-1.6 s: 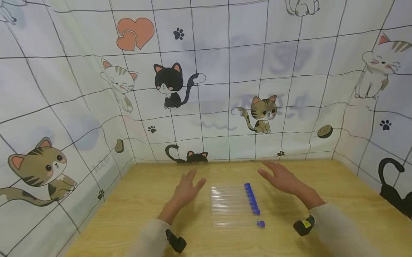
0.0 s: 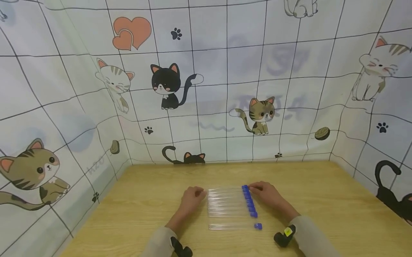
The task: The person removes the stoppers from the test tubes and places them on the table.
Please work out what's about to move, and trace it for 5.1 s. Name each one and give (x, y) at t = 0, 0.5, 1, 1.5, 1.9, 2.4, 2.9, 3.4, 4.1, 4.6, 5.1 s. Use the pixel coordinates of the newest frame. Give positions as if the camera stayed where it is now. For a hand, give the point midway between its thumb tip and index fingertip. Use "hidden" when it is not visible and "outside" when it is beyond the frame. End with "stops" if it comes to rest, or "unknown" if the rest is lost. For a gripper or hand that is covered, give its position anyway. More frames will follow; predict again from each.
clear test tube: (225, 189) (225, 189) (225, 189) (225, 189) (225, 189) (225, 189) (227, 188) (224, 180) (228, 182) stops
left hand: (207, 192) (208, 192) (208, 192) (209, 193) (210, 194) (210, 193) (212, 190) (209, 180) (211, 183) (214, 185) (215, 186)

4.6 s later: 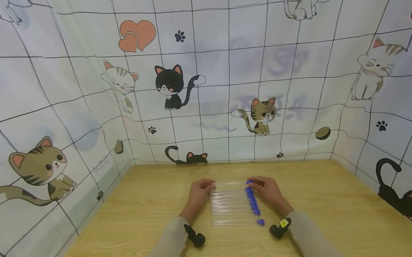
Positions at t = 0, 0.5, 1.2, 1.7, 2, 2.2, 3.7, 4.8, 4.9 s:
right hand: (252, 182) (252, 181) (250, 180) (251, 180) (249, 182) (249, 182) (252, 180) (257, 177) (259, 178)

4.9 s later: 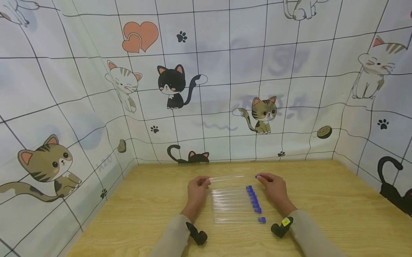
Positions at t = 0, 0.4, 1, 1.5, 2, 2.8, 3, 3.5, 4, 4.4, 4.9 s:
left hand: (211, 179) (209, 180) (211, 183) (211, 185) (212, 184) (214, 187) (215, 188) (215, 189) (216, 190) (215, 190) (215, 184)
right hand: (260, 176) (261, 179) (259, 181) (260, 181) (260, 179) (256, 182) (255, 184) (254, 185) (254, 186) (254, 186) (254, 181)

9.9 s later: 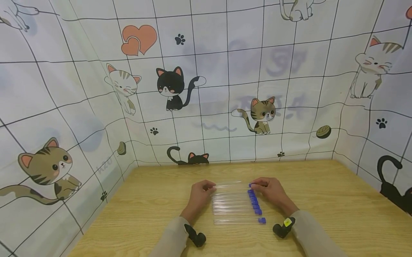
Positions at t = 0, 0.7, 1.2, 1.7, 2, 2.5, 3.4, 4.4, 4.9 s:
clear test tube: (232, 186) (232, 182) (220, 176) (224, 184) (226, 184) (228, 187) (229, 186) (229, 186) hidden
blue stopper: (251, 185) (251, 180) (262, 174) (259, 181) (259, 182) stops
left hand: (218, 187) (218, 185) (208, 182) (210, 185) (211, 187) (213, 190) (217, 192) (216, 194) (216, 190)
right hand: (254, 186) (255, 180) (263, 175) (261, 181) (260, 183) (259, 184) (254, 188) stops

